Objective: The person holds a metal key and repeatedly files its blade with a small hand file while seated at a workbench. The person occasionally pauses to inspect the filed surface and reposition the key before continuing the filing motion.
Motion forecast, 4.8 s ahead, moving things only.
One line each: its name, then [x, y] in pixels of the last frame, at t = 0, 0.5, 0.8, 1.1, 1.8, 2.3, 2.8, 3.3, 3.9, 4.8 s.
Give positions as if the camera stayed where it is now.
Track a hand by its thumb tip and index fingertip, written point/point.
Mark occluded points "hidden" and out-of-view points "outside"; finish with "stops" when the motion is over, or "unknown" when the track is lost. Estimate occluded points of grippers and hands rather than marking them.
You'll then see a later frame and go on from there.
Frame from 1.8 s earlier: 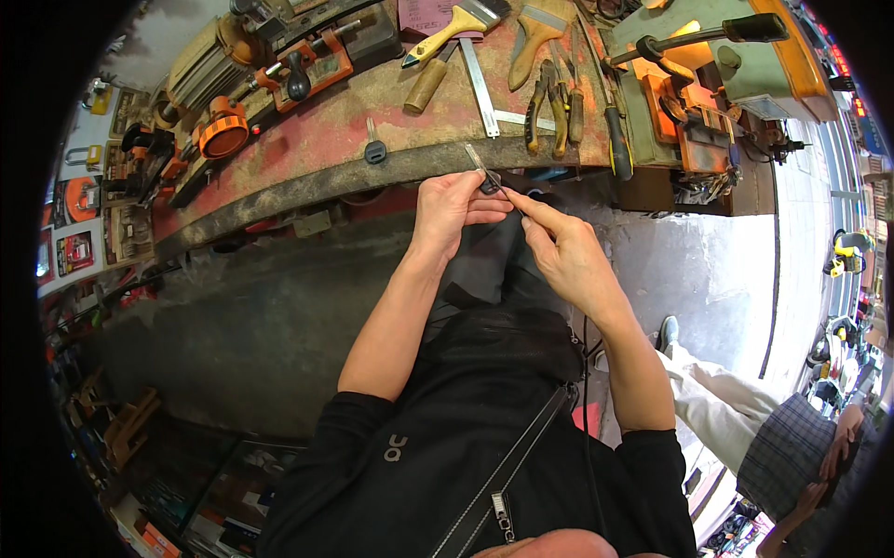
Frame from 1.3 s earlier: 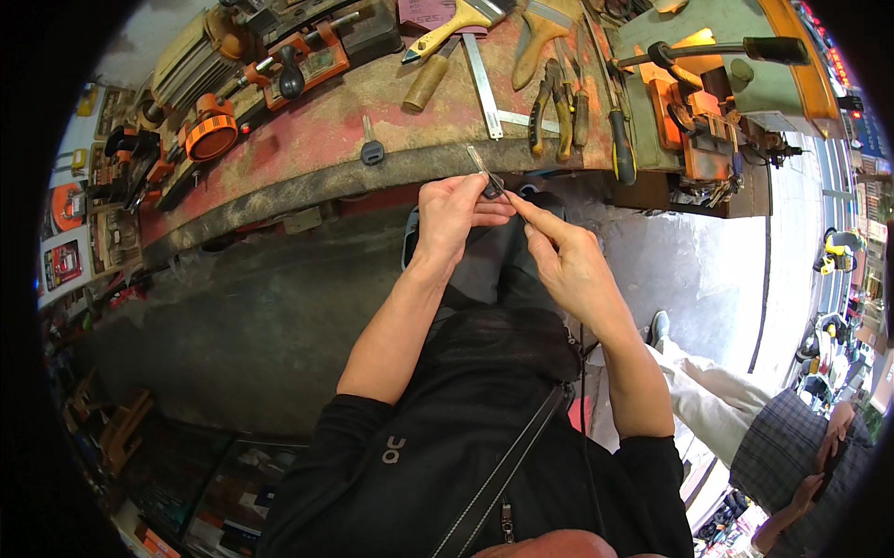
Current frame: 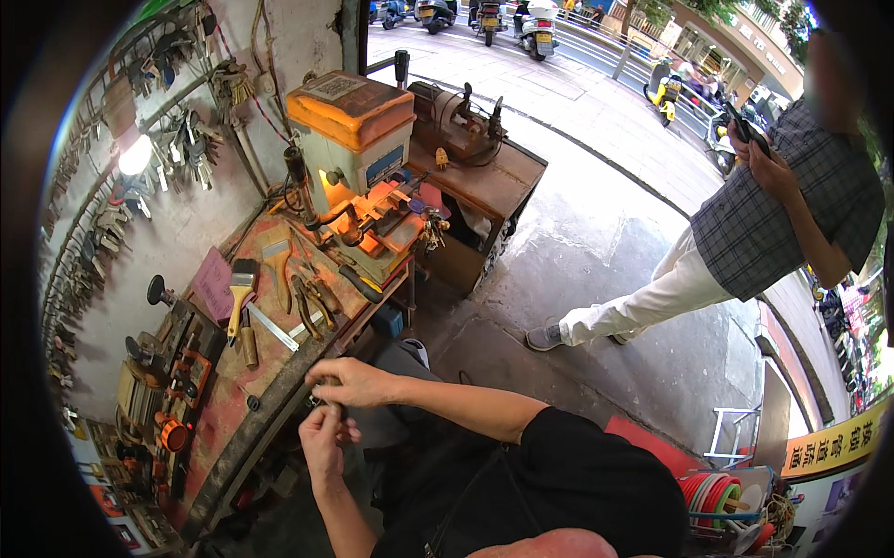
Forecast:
metal key with black head: [316, 398] [315, 370] stops
left hand: [330, 402]/[342, 414] [310, 370]/[325, 370] stops
right hand: [321, 387]/[314, 375] [346, 382]/[328, 367] [349, 382]/[331, 370] [350, 378]/[331, 369] [348, 378]/[333, 369] [338, 372]/[323, 365] [342, 371]/[331, 366] [340, 375]/[325, 367] [326, 378]/[309, 369] [350, 376]/[333, 367]

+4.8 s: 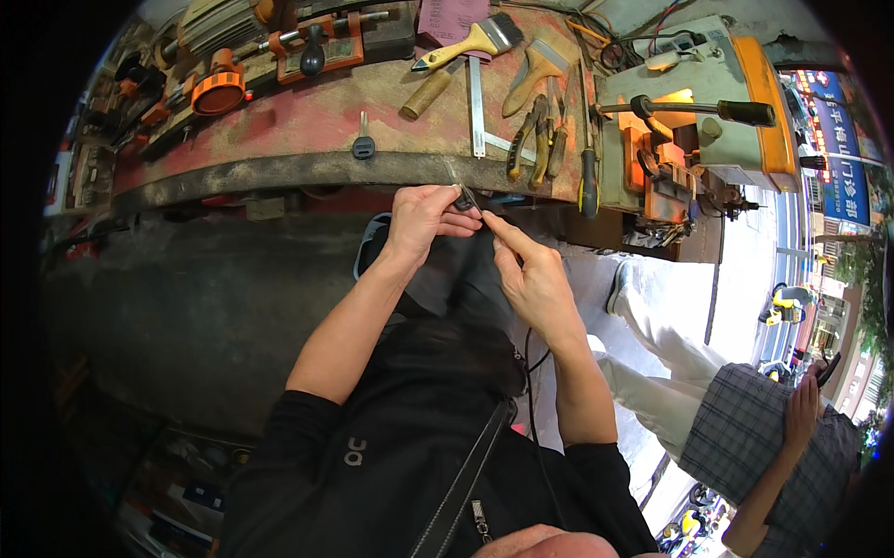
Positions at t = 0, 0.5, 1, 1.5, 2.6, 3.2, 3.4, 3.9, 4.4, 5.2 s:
small hand file with wooden handle: [487, 223] [487, 223] [484, 218] [476, 204] [497, 233] [490, 228] [484, 223] [476, 207] [475, 203] [475, 244]
right hand: [500, 245]/[490, 216] [499, 249]/[486, 218] [491, 228]/[479, 199] [489, 218]/[476, 192] [498, 247]/[500, 224] [494, 249]/[488, 211] [491, 241]/[481, 210] [486, 229]/[475, 190] [480, 215]/[469, 183] [477, 278]/[476, 235]

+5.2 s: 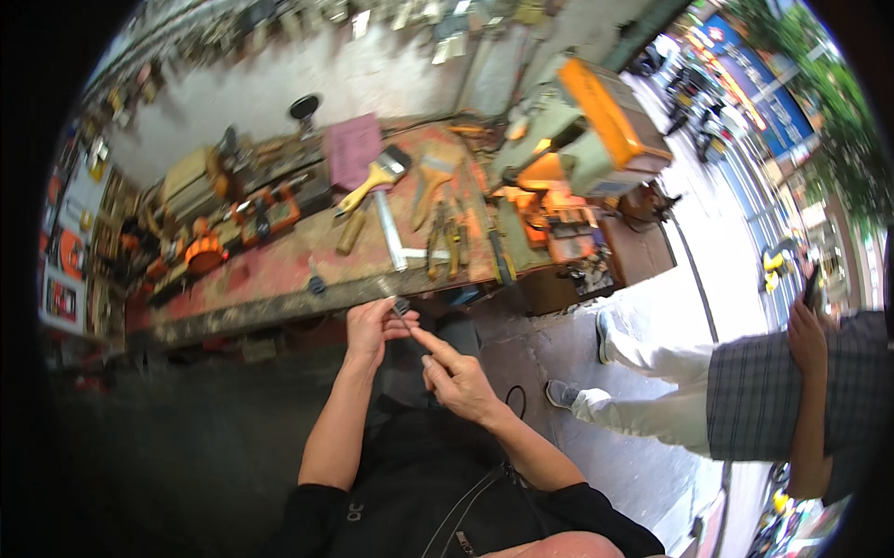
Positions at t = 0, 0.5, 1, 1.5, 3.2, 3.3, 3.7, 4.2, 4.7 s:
metal key with black head: [397, 301] [378, 295] [378, 288] [388, 286] [386, 300] stops
small hand file with wooden handle: [416, 336] [674, 363] [470, 374] [439, 439] [528, 323] [555, 322] [691, 299] [431, 352] [432, 358]
left hand: [388, 298]/[401, 304] [370, 291]/[383, 300] [370, 285]/[381, 291] [380, 280]/[392, 287] [378, 293]/[392, 301] stops
right hand: [426, 362]/[415, 329] [666, 363]/[700, 319] [471, 386]/[473, 380] [442, 442]/[445, 436] [517, 348]/[516, 326] [540, 344]/[541, 321] [687, 309]/[696, 271] [437, 367]/[435, 347] [438, 372]/[436, 351]

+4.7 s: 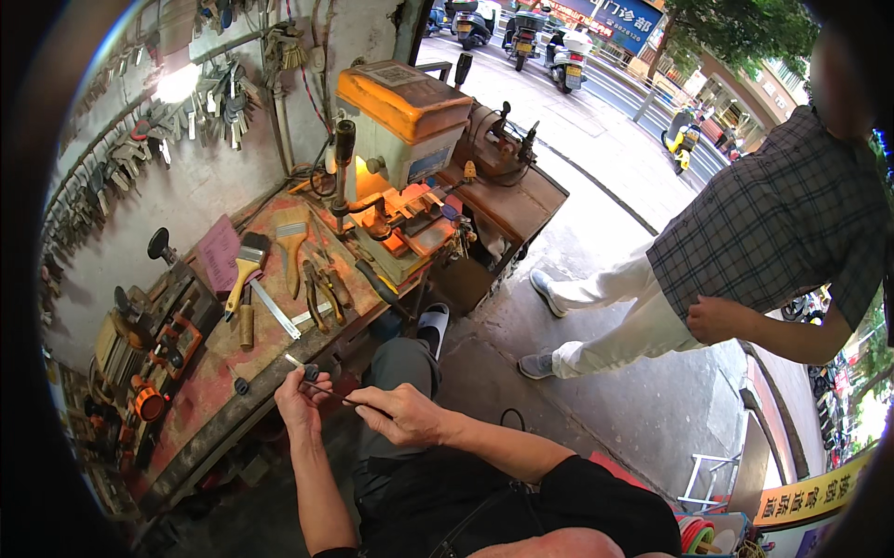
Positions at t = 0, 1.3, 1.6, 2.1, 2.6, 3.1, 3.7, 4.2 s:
small hand file with wooden handle: [351, 402] [329, 408] [400, 279] [432, 221] [327, 358] [334, 370] [322, 366] [330, 357]
left hand: [296, 367]/[310, 366] [299, 368]/[315, 369] [299, 368]/[314, 369] [298, 369]/[314, 370] [305, 366]/[324, 367] [307, 365]/[326, 365] [308, 364]/[326, 366] [332, 379]/[338, 385]
right hand: [363, 411]/[350, 394] [344, 417]/[328, 398] [396, 299]/[385, 262] [433, 234]/[425, 194] [335, 361]/[314, 339] [347, 376]/[328, 362] [339, 374]/[316, 357] [324, 374]/[329, 360]

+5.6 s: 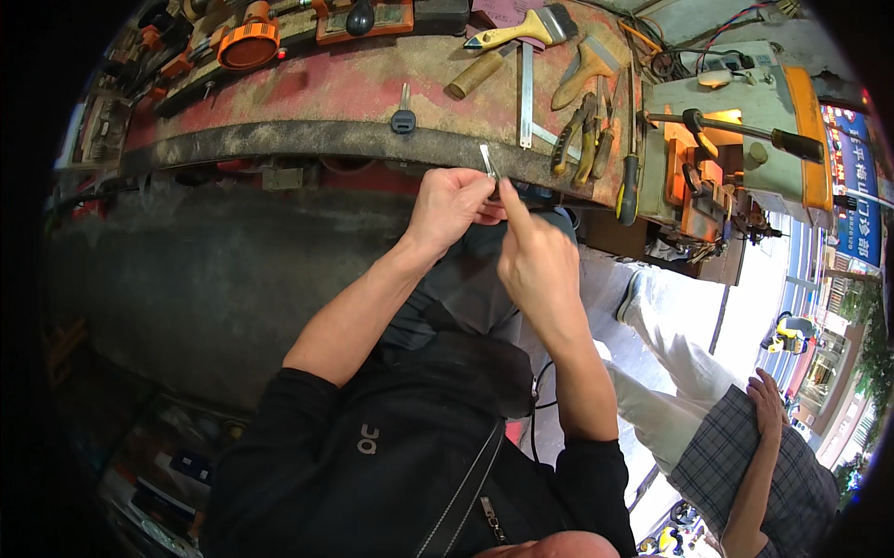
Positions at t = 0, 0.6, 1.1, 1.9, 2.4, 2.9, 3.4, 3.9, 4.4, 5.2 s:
metal key with black head: [490, 170] [473, 121] stops
metal key with black head: [404, 114] [415, 114] [424, 115] [504, 182] stops
small hand file with wooden handle: [503, 199] [547, 222] [548, 230] [520, 223] [521, 216] [514, 201] [519, 216] [519, 212] [514, 197] [520, 208]
left hand: [489, 178]/[501, 195] [441, 115]/[415, 104] [432, 133]/[411, 122] [500, 177]/[510, 197] stops
right hand: [510, 226]/[506, 179] [541, 241]/[547, 198] [541, 247]/[550, 204] [525, 245]/[521, 206] [529, 241]/[522, 201] [522, 234]/[516, 195] [529, 247]/[523, 210] [528, 241]/[523, 205] [521, 226]/[515, 186] [526, 229]/[519, 196]

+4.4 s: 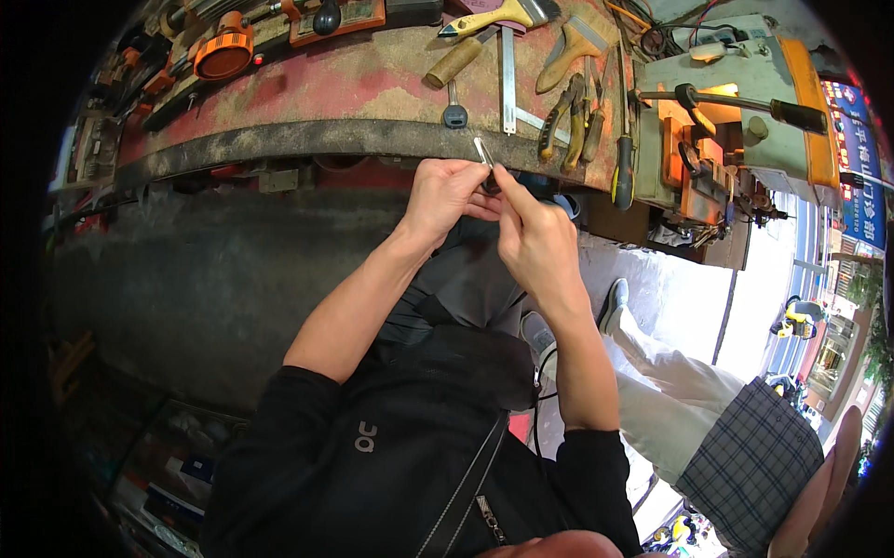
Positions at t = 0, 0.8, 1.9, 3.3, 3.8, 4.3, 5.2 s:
metal key with black head: [487, 166] [488, 171] [499, 213] [485, 172] [482, 164] [449, 189] [424, 204]
small hand file with wooden handle: [500, 186] [507, 196] [519, 189] [506, 199] [492, 175] [570, 63] [570, 63]
left hand: [484, 165]/[498, 183] [485, 164]/[499, 182] [506, 224]/[509, 218] [484, 169]/[496, 188] [480, 167]/[496, 187] [456, 190]/[463, 203] [427, 210]/[441, 209]
right hand: [510, 215]/[501, 174] [515, 218]/[506, 184] [506, 190]/[500, 183] [512, 221]/[502, 175] [508, 197]/[498, 160] [546, 150]/[557, 150] [541, 124]/[557, 94]

